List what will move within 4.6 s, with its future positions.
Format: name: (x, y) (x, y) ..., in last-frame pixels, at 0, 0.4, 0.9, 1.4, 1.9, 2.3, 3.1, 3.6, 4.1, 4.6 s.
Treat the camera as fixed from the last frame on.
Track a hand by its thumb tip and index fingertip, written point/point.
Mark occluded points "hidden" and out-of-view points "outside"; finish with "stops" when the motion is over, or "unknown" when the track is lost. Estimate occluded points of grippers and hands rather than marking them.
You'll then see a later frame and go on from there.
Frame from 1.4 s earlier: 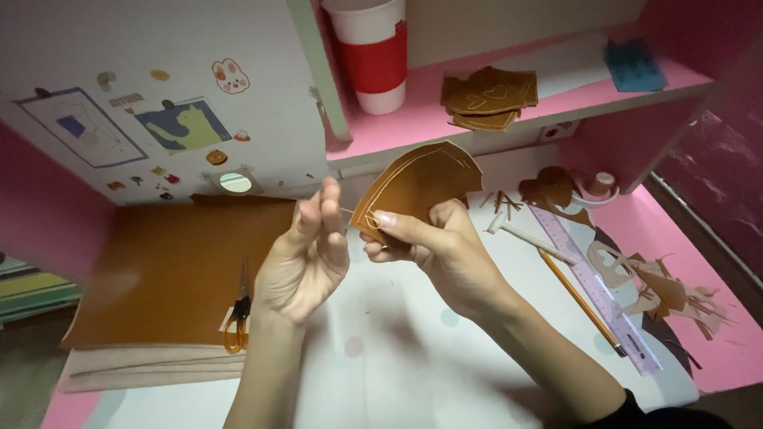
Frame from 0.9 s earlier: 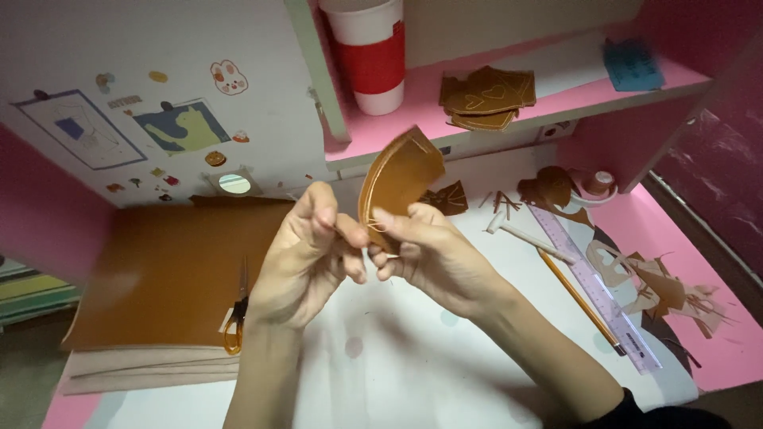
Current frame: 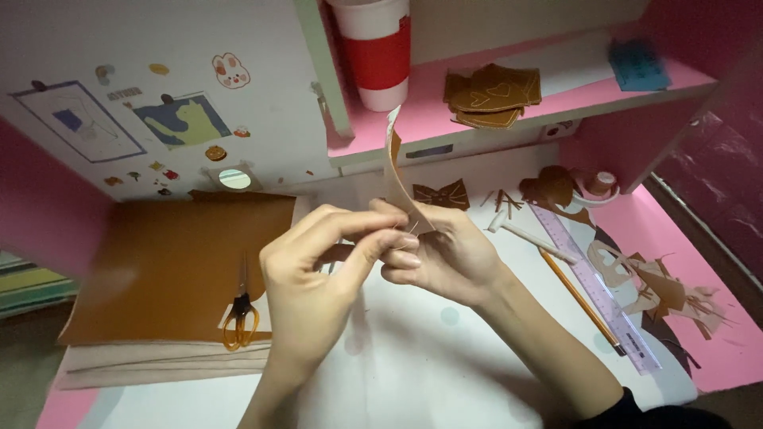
curved brown leather piece: (399, 181) (399, 181) (401, 173) (403, 173) (403, 171) (422, 145) (414, 152) (413, 157) (409, 159) (406, 148)
sewing needle with thread: (411, 228) (412, 227) (410, 223) (410, 221) (410, 221) (404, 219) (389, 217) (383, 214) (380, 206) (377, 197)
left hand: (390, 229)/(395, 222) (393, 235)/(406, 234) (393, 232)/(402, 230) (393, 232)/(403, 232) (390, 231)/(399, 229) (390, 231)/(397, 219) (379, 227)/(395, 222) (376, 221)/(386, 221) (372, 204)/(356, 202) (385, 207)/(370, 189)
right hand: (398, 218)/(407, 229) (398, 219)/(409, 228) (395, 211)/(406, 224) (394, 207)/(411, 223) (395, 210)/(408, 224) (410, 178)/(421, 218) (397, 191)/(407, 213) (390, 202)/(401, 205) (379, 207)/(385, 208) (397, 185)/(382, 201)

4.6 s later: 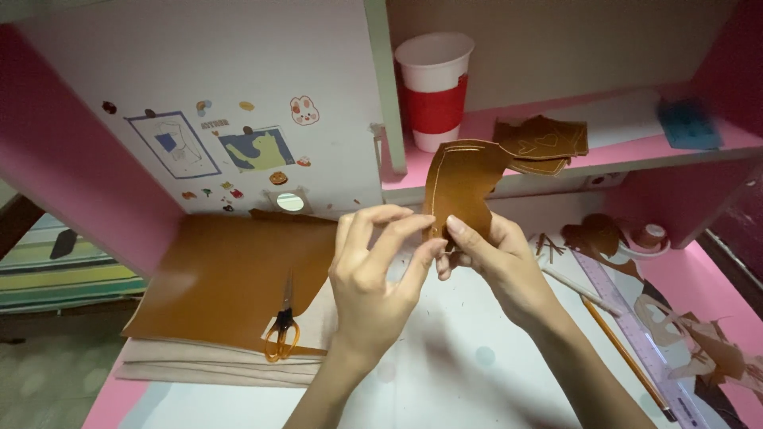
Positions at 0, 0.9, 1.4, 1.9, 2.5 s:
curved brown leather piece: (460, 187) (456, 200) (455, 201) (445, 208) (475, 235)
left hand: (440, 238)/(429, 221) (425, 235)/(428, 241) (411, 228)/(428, 226) (431, 238)/(438, 251) (403, 219)/(412, 222)
right hand: (450, 219)/(433, 233) (429, 239)/(430, 249) (429, 235)/(431, 243) (419, 240)/(429, 255) (434, 234)/(430, 233)

